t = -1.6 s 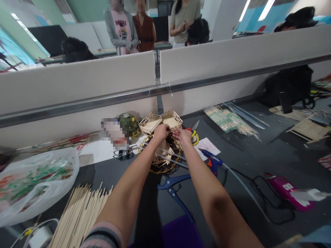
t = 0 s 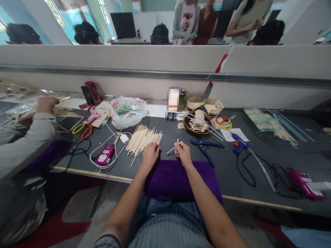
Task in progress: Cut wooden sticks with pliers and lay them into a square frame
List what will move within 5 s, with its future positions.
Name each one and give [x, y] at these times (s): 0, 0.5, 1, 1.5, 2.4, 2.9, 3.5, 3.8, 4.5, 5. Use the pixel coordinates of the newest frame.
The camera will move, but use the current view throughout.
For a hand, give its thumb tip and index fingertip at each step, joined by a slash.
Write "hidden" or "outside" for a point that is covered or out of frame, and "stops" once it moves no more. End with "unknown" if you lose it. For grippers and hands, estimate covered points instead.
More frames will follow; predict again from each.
short wooden stick: [177, 143] [180, 145] [182, 145] [181, 143] [192, 146] [188, 160] [186, 143] [185, 145] [176, 138] [176, 139]
thin wooden stick: hidden hidden [175, 145] [176, 143] [174, 147] [174, 147] [175, 150] [171, 152] [170, 149] [170, 149]
thin wooden stick: [172, 149] [175, 150] [181, 148] [179, 146] [189, 145] [185, 144] stops
left hand: [161, 148]/[161, 149] [154, 143]/[154, 146] [170, 151]/[169, 154] [174, 151]/[175, 150] [174, 153]/[174, 155] [169, 161]/[166, 164] [176, 144]/[174, 144] [174, 145]/[173, 145] [170, 139]/[171, 138] [171, 139]/[173, 139]
right hand: [174, 143]/[175, 147] [178, 143]/[178, 147] [179, 143]/[180, 145] [180, 146]/[180, 147] [192, 149]/[191, 151] [191, 161]/[189, 164] [185, 144]/[187, 146] [184, 146]/[185, 148] [181, 137]/[179, 138] [180, 138]/[178, 139]

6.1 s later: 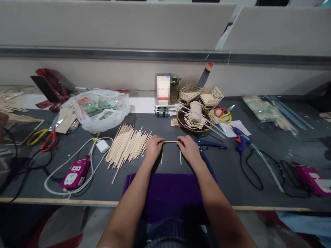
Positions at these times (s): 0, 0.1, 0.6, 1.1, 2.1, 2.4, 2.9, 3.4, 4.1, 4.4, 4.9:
short wooden stick: [171, 142] [171, 141] [174, 141] [176, 141] [178, 142] [181, 141] [179, 143] [182, 143] [184, 144] [184, 144] [189, 142]
thin wooden stick: [162, 155] [162, 155] [168, 150] [173, 146] [174, 146] [171, 146] [173, 147] [175, 146] stops
thin wooden stick: [180, 155] [180, 155] [180, 155] [178, 152] [173, 148] [172, 148] [174, 148] [175, 148] stops
left hand: [164, 141]/[166, 141] [164, 141]/[166, 140] [183, 161]/[177, 150] [167, 147]/[168, 149] [168, 147]/[171, 148] [162, 148]/[162, 144] [164, 147]/[167, 148] [166, 146]/[168, 147] [169, 148]/[171, 149] stops
right hand: [178, 143]/[177, 141] [177, 143]/[176, 142] [179, 145]/[179, 145] [182, 144]/[181, 146] [181, 146]/[180, 146] [186, 145]/[184, 146] [184, 146]/[183, 145] [186, 148]/[186, 148] [186, 148]/[185, 148] [186, 149]/[185, 148] [190, 148]/[190, 148]

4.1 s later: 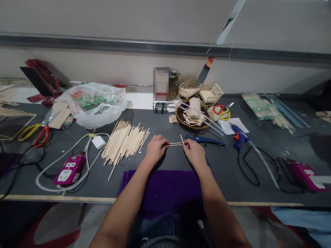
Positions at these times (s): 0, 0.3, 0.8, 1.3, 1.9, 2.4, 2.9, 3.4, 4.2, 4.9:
thin wooden stick: [174, 143] [175, 143] [174, 143] [176, 145] [174, 142] [172, 139] [173, 139] [173, 137] [172, 137] [168, 138]
thin wooden stick: [174, 145] [175, 146] [175, 146] [176, 151] [174, 152] [173, 152] [171, 152] [171, 152] [171, 152] [175, 153]
left hand: [167, 145]/[169, 145] [166, 145]/[169, 147] [168, 146]/[169, 147] [167, 149]/[170, 151] [168, 150]/[170, 149] [168, 147]/[170, 146] [167, 141]/[171, 142] [166, 138]/[171, 140] [169, 143]/[170, 144] [172, 152]/[170, 155]
right hand: [184, 145]/[183, 145] [184, 146]/[183, 145] [189, 145]/[188, 145] [185, 145]/[184, 145] [181, 147]/[180, 141] [180, 149]/[178, 144] [179, 146]/[177, 142] stops

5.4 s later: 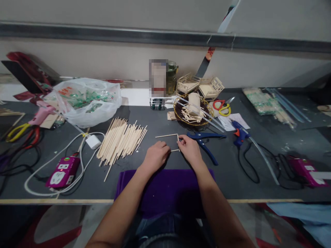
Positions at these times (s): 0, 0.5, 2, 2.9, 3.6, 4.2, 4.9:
left hand: [170, 151]/[168, 154] [170, 152]/[169, 154] [157, 135]/[160, 136] [149, 142]/[149, 142] [156, 154]/[156, 155] stops

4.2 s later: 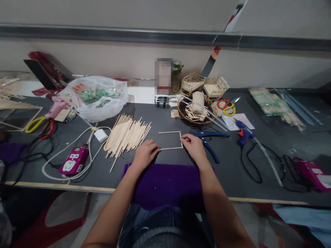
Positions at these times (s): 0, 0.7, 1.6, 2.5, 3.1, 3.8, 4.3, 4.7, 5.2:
pale wooden stick: hidden hidden hidden hidden [146, 135] [147, 135] [157, 140] [156, 139] [146, 137]
left hand: [160, 149]/[159, 151] [161, 148]/[160, 150] [161, 148]/[160, 150] [151, 141]/[153, 142] [144, 140]/[142, 142] [144, 142]/[143, 144] [154, 144]/[153, 148] [155, 144]/[153, 148] [146, 143]/[144, 146]

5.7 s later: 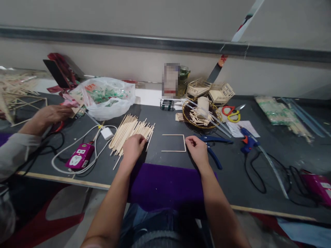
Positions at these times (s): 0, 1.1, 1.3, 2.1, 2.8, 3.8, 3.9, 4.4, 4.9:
short wooden stick: hidden [153, 134] [149, 136] [160, 143] stops
left hand: [145, 139]/[145, 141] [152, 137]/[151, 138] [148, 139]/[148, 141] [161, 138]/[160, 141] [161, 140]/[161, 140] [162, 140]/[162, 140] [162, 140]/[162, 141] [161, 138]/[162, 140] [154, 130]/[155, 132]
right hand: [187, 139]/[185, 141] [187, 140]/[185, 141] [188, 140]/[185, 141] [187, 140]/[184, 142] [186, 140]/[184, 141] [187, 140]/[184, 142] [187, 140]/[184, 142] [188, 139]/[186, 141] [194, 136]/[192, 137]

